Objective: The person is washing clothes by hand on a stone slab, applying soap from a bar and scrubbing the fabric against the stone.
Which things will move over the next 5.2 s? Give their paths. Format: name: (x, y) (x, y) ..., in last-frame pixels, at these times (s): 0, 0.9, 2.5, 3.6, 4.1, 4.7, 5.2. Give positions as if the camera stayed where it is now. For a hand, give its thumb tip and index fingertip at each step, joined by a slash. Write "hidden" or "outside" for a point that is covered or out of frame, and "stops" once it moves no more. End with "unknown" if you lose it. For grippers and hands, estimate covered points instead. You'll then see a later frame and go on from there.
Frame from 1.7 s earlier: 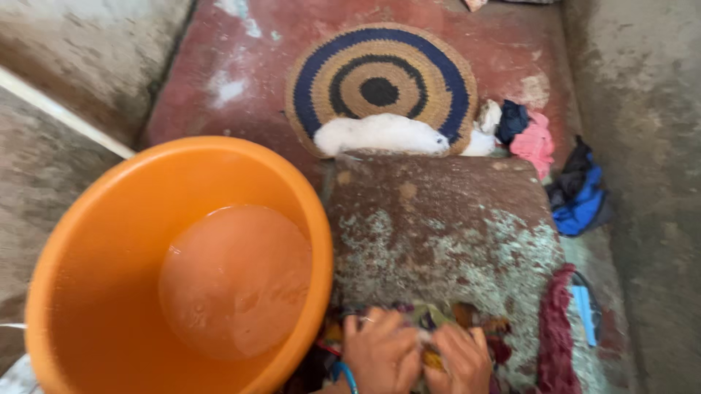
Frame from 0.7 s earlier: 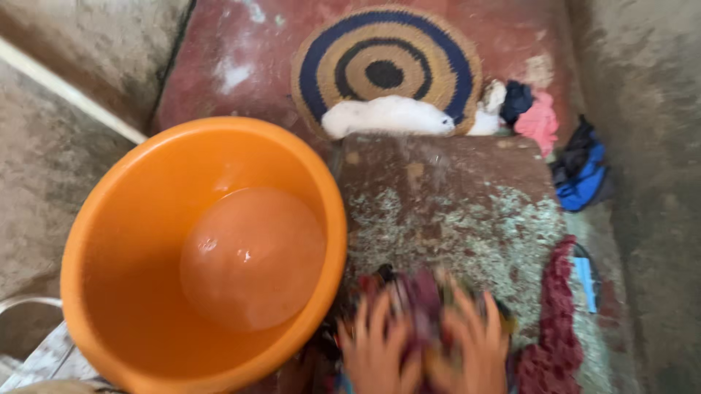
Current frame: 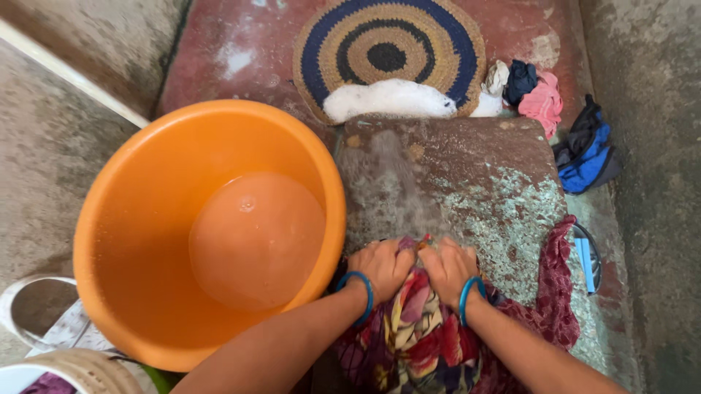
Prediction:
bundle of wet maroon and floral clothes: (418, 323) (422, 315) (434, 255) (442, 257) (446, 268) (432, 282) (435, 289)
left hand: (405, 251)/(404, 253) (405, 243)/(398, 241) (270, 175)/(308, 182) (432, 189)/(430, 178) (439, 211)/(429, 188) (425, 207)/(420, 187) (428, 211)/(421, 181)
right hand: (422, 255)/(424, 256) (424, 244)/(446, 218) (420, 216)/(407, 178) (429, 195)/(431, 169) (444, 219)/(448, 205) (438, 207)/(446, 192) (436, 209)/(440, 197)

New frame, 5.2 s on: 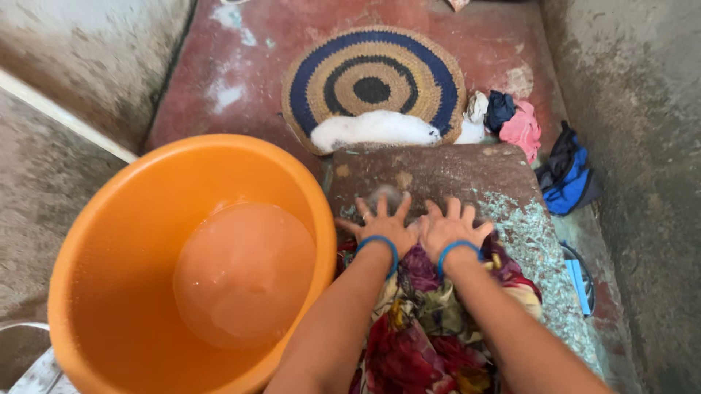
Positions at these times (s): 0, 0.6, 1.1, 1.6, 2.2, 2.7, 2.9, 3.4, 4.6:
bundle of wet maroon and floral clothes: (427, 306) (422, 322) (418, 312) (421, 306) (414, 310) (423, 227) (399, 240) (433, 244) (420, 249)
left hand: (417, 227)/(409, 197) (409, 330)/(407, 296) (394, 274)/(393, 278) (411, 265)/(409, 259) (393, 286)/(413, 240) (357, 280)/(392, 224) (323, 206)/(328, 193) (230, 203)/(257, 208) (322, 164)/(345, 169)
right hand: (425, 224)/(429, 212) (426, 325)/(424, 292) (434, 276)/(436, 271) (440, 275)/(432, 259) (446, 286)/(454, 240) (451, 291)/(449, 261) (445, 268)/(447, 249) (405, 233)/(391, 208) (361, 189)/(379, 161)

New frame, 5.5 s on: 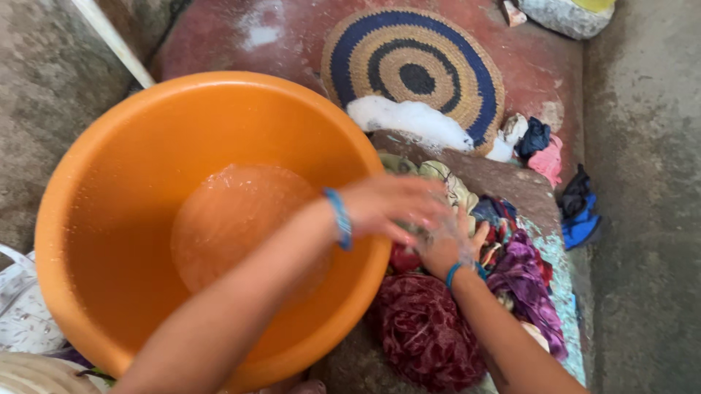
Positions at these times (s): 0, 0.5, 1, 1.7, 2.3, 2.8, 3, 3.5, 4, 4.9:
bundle of wet maroon and floral clothes: (460, 274) (515, 278) (465, 282) (471, 318) (461, 330) (455, 344) (449, 320) (453, 308) (467, 312) (473, 339)
left hand: (410, 201)/(431, 192) (247, 185)/(263, 193) (481, 270)/(475, 246) (511, 283)/(477, 285) (488, 291)/(464, 269) (468, 306)/(458, 282) (472, 249)/(449, 217) (487, 224)/(468, 186) (509, 257)/(491, 234) (507, 280)/(503, 244)
right hand: (415, 244)/(425, 213) (636, 274)/(638, 248) (434, 250)/(436, 221) (507, 270)/(518, 272) (477, 282)/(484, 273) (471, 291)/(473, 287) (477, 248)/(475, 237) (487, 221)/(489, 223) (518, 242)/(517, 235) (490, 281)/(494, 255)

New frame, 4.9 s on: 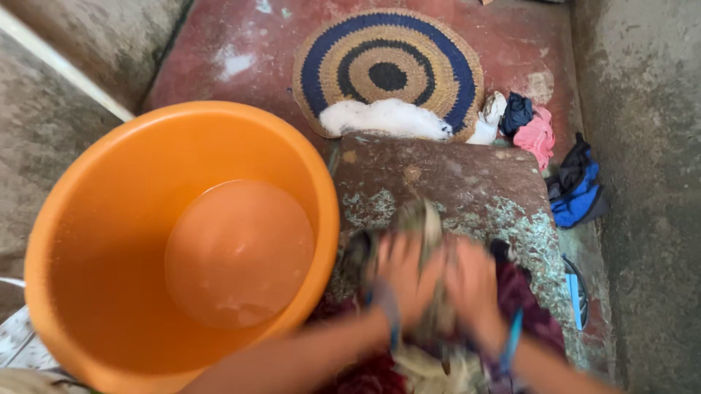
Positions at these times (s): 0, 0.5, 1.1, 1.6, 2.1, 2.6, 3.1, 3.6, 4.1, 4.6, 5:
bundle of wet maroon and floral clothes: (438, 317) (430, 331) (433, 349) (424, 344) (432, 334) (431, 338) (434, 358) (423, 318) (343, 222) (272, 252) (220, 270)
left hand: (447, 252)/(444, 218) (438, 262)/(415, 233) (447, 278)/(422, 243) (417, 246)/(408, 233) (420, 223)/(406, 228) (417, 223)/(405, 228) (429, 272)/(428, 248) (410, 299)/(423, 255) (274, 158)/(274, 143) (251, 223)/(258, 185) (253, 238)/(265, 213)
right hand: (444, 257)/(446, 231) (430, 277)/(434, 251) (423, 306)/(430, 248) (417, 270)/(430, 244) (430, 238)/(430, 237) (428, 235)/(431, 236) (422, 293)/(441, 258) (433, 334)/(451, 308) (423, 184)/(431, 169) (295, 326)/(328, 228) (327, 208)/(331, 181)

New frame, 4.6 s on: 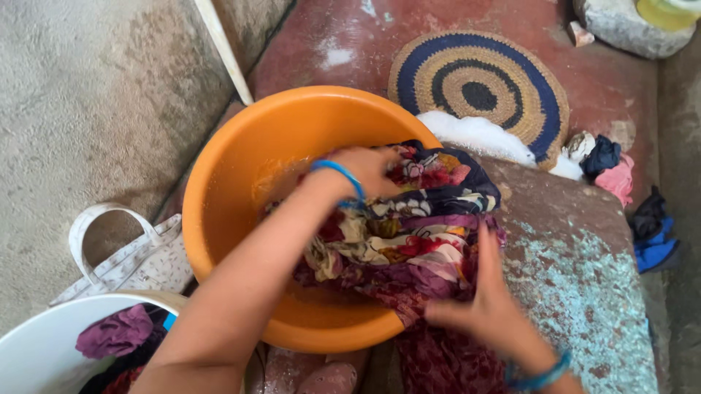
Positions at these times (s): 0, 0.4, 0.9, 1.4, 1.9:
bundle of wet maroon and floral clothes: (400, 230) (391, 232) (354, 216) (359, 196) (309, 211)
left hand: (392, 198)/(395, 165) (465, 208)/(474, 189) (353, 166)/(350, 150) (371, 192)/(365, 183) (341, 151)/(342, 142)
right hand: (434, 302)/(481, 219) (527, 198)/(533, 175) (441, 192)/(465, 164) (403, 120)/(420, 127) (338, 190)/(340, 147)

